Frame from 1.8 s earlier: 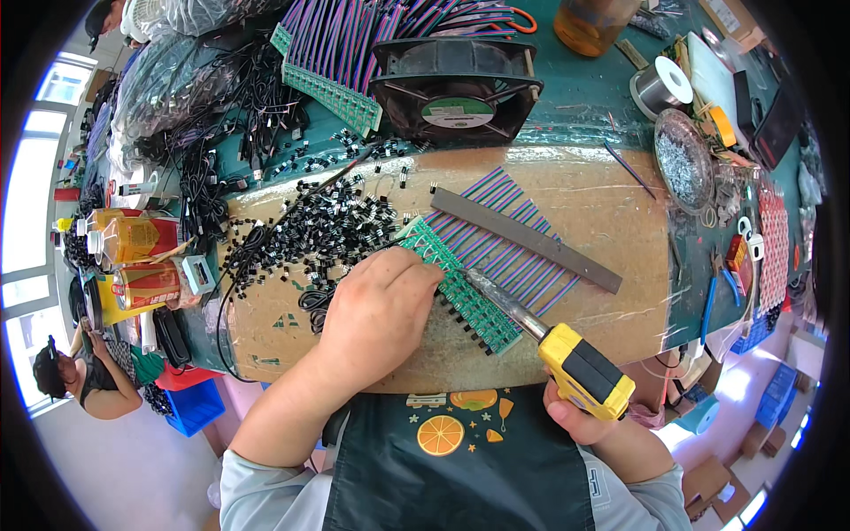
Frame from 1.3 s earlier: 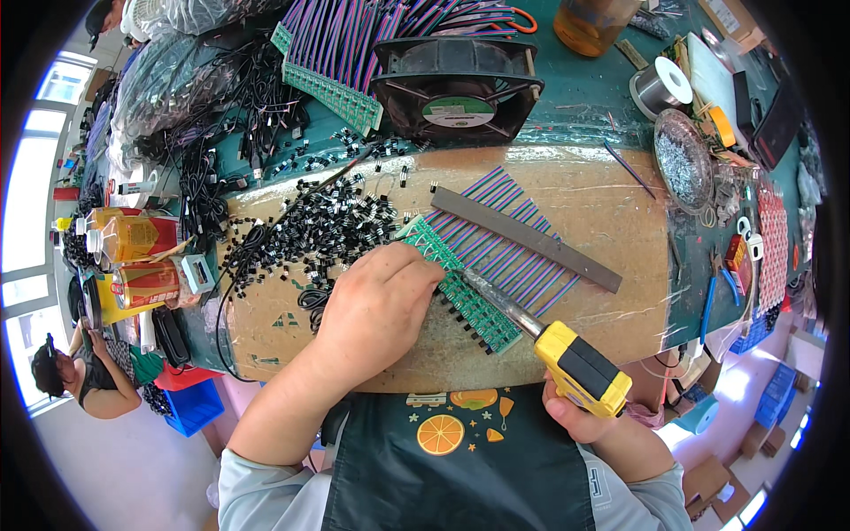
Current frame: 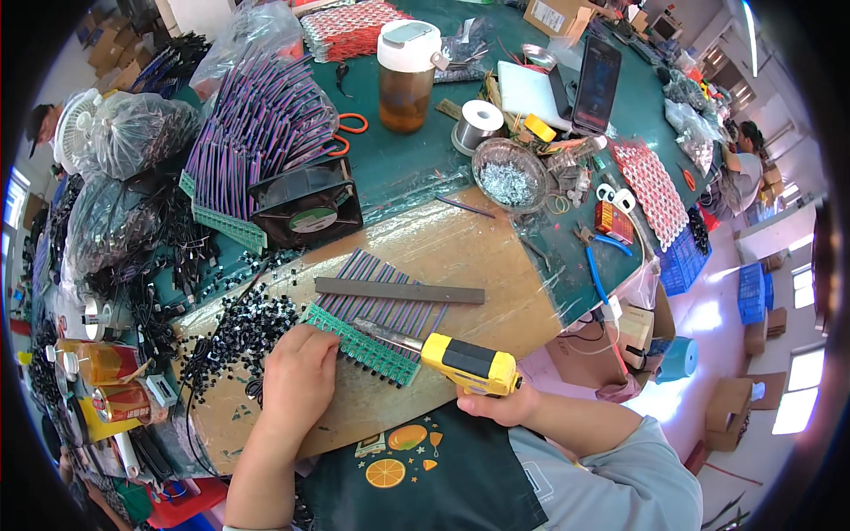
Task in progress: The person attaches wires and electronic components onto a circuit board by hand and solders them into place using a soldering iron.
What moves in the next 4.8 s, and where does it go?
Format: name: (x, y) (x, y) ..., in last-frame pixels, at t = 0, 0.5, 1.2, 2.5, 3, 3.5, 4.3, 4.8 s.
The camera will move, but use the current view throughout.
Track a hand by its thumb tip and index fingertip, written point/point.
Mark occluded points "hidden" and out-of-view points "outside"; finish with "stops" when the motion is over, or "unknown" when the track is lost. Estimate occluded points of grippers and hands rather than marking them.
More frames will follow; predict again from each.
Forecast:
yellow soldering gun: (446, 356) (690, 168) (652, 57) hidden hidden hidden (497, 327) (486, 367)
bundled black USB cable: (255, 389) (301, 397) (301, 397) (301, 397) (301, 397) (301, 397) hidden hidden
bundled black USB cable: hidden hidden hidden hidden hidden (183, 273) (289, 495) (267, 399)
left hand: (331, 346)/(333, 341) (286, 367)/(278, 356) (256, 424)/(251, 414) (260, 427)/(252, 418) (236, 401)/(224, 391) (189, 272)/(181, 262) (319, 368)/(320, 351) (342, 351)/(343, 346)
right hand: (458, 405)/(450, 384) (646, 204)/(635, 163) (626, 55)/(632, 55) unknown

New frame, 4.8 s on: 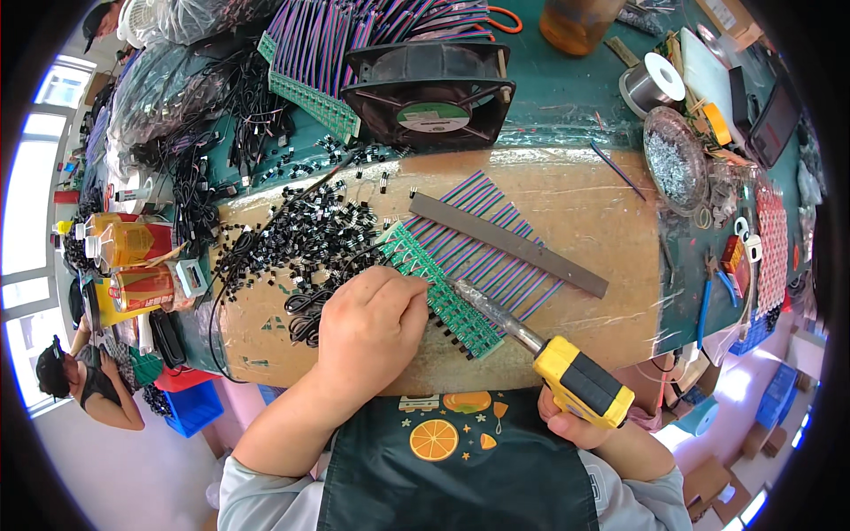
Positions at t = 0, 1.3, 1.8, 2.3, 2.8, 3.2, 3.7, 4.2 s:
yellow soldering gun: (563, 364) (490, 356) (512, 335) (565, 350) (559, 359) (562, 357) (574, 362) (569, 370)
bundled black USB cable: (305, 328) (347, 346) (344, 344) (303, 325) stops
left hand: (416, 292)/(419, 288) (454, 393)/(462, 380) (444, 399)/(457, 386) (412, 291)/(416, 287) stops
right hand: (539, 422)/(548, 412) (477, 422)/(480, 337) (492, 404)/(489, 346) (537, 417)/(537, 382) (536, 415)/(537, 377) (537, 412)/(539, 386) (541, 415)/(554, 409) (541, 422)/(554, 417)

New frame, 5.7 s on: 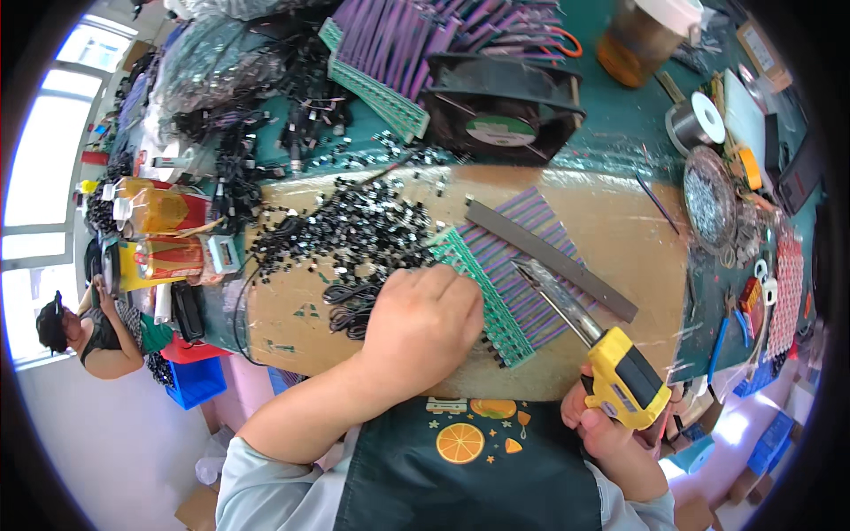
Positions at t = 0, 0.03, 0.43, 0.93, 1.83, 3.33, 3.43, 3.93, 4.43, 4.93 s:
yellow soldering gun: (615, 358) (616, 356) (610, 350) (614, 353) (604, 358) (579, 378) (579, 378) (576, 377) (702, 349) (689, 348)
bundled black USB cable: (348, 319) (348, 318) (376, 325) hidden hidden hidden hidden hidden hidden hidden
bundled black USB cable: hidden hidden (293, 131) (365, 315) (348, 306) stops
left hand: (468, 300)/(468, 300) (471, 301)/(470, 300) (299, 139)/(282, 123) (352, 316)/(367, 296) (451, 319)/(464, 304) (453, 318)/(476, 297) (453, 318)/(476, 297) (449, 321)/(474, 299) (444, 321)/(472, 300) (453, 324)/(473, 296)
right hand: (572, 423)/(577, 364) (576, 419)/(579, 359) (574, 409)/(578, 351) (578, 410)/(581, 352) (562, 417)/(570, 361) (552, 427)/(561, 414) (552, 427)/(560, 414) (550, 428)/(561, 410) (656, 401)/(665, 338) (643, 397)/(651, 339)

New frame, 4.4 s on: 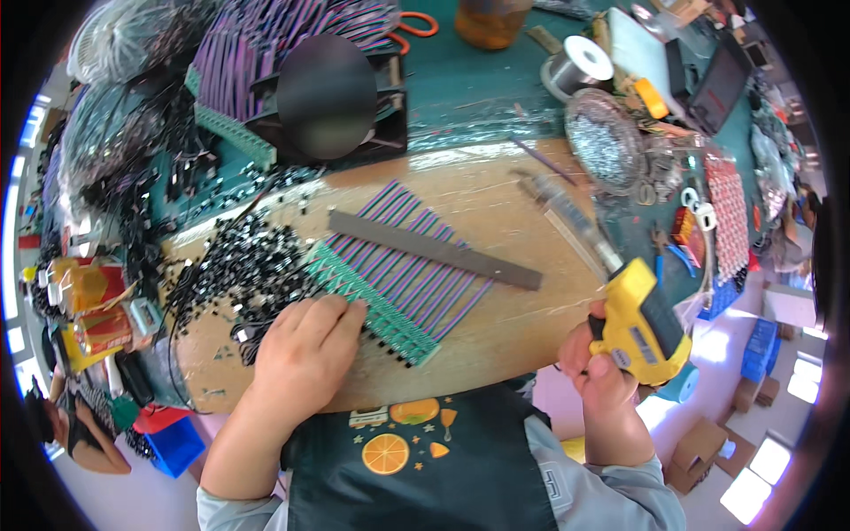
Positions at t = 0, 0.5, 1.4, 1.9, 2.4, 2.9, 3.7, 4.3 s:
yellow soldering gun: (635, 297) (621, 300) (523, 355) (521, 363) (525, 364) (513, 364) (521, 362) (519, 369)
left hand: (345, 334)/(363, 308) (354, 335)/(364, 303) (353, 322)/(354, 312) (355, 317)/(361, 304) (347, 324)/(361, 307) (345, 332)/(365, 304) (344, 332)/(364, 304) (351, 330)/(367, 308)
right hand: (593, 366)/(590, 295) (579, 363)/(576, 299) (500, 415)/(505, 406) (503, 419)/(511, 408) (501, 422)/(513, 414) stops

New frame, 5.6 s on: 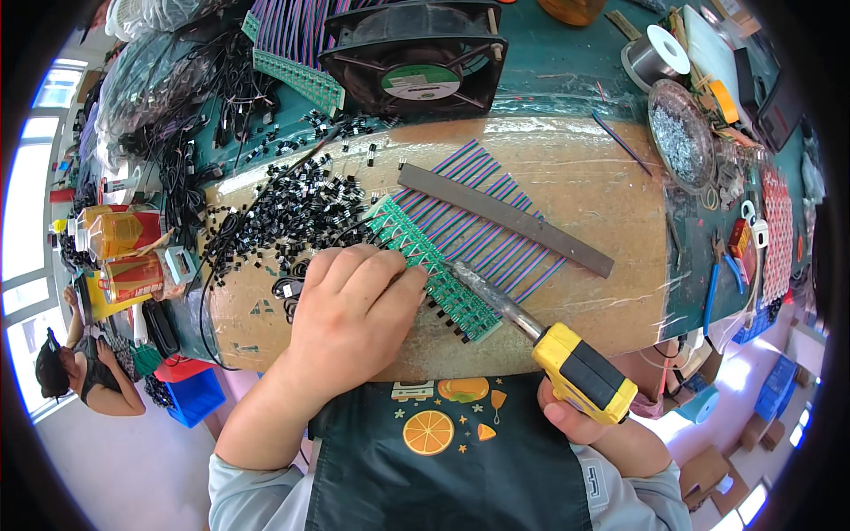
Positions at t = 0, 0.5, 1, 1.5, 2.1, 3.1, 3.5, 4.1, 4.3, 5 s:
yellow soldering gun: (562, 353) (554, 350) (551, 350) (574, 345) (738, 278) (610, 310) (562, 325) (489, 315) (544, 311) (556, 359)
bundled black USB cable: (288, 292) (287, 292) (286, 294) (290, 290) (304, 300) (304, 300) (304, 300) (304, 300) (304, 300) hidden
bundled black USB cable: hidden hidden hidden hidden hidden (124, 121) (178, 196) (345, 348) (287, 349) (299, 315)
left hand: (406, 296)/(421, 276) (407, 293)/(423, 268) (405, 295)/(424, 271) (412, 292)/(429, 267) (402, 297)/(420, 269) (83, 114)/(86, 110) (415, 368)/(424, 360) (439, 384)/(454, 374) (385, 382)/(403, 360) (414, 297)/(425, 284)
right hand: (536, 406)/(548, 408) (532, 406)/(532, 372) (528, 406)/(530, 379) (541, 402)/(547, 387) (696, 311)/(705, 265) (559, 370)/(573, 303) (514, 378)/(519, 347) (480, 383)/(485, 337) (506, 375)/(510, 353) (530, 411)/(532, 367)

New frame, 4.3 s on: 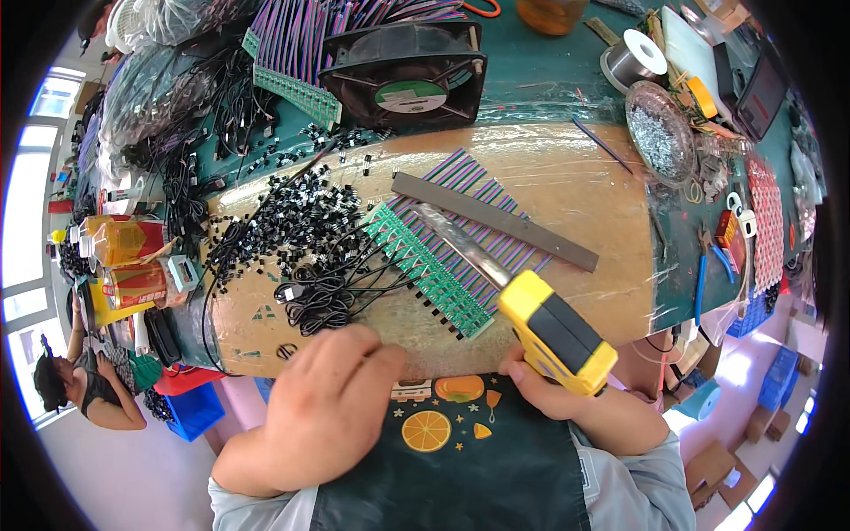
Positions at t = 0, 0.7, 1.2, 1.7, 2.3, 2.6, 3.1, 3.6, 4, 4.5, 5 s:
yellow soldering gun: (534, 308) (549, 354) (556, 354) (549, 360) (551, 360) (555, 364) (568, 365) (559, 365) (581, 363) (596, 316) (598, 312)
bundled black USB cable: (288, 352) (300, 320) (299, 321) (299, 319) (300, 316) (300, 316) (301, 315) (301, 314) (299, 312) (330, 317) (330, 317)
left hand: (383, 378)/(400, 355) (409, 299)/(418, 285) (407, 298)/(419, 282) (409, 296)/(419, 288) (413, 294)/(421, 286) (412, 293)/(420, 285) (412, 293)/(422, 287) (408, 302)/(425, 289) (406, 300)/(423, 286) (256, 154)/(253, 140) (228, 149)/(230, 138)
right hand: (501, 372)/(503, 349) (527, 407)/(526, 364) (531, 406)/(528, 375) (529, 407)/(531, 371) (530, 404)/(537, 370) (534, 409)/(535, 375) (542, 412)/(540, 381) (538, 412)/(537, 380) (546, 413)/(552, 406) (565, 379)/(560, 317) (565, 376)/(560, 314)

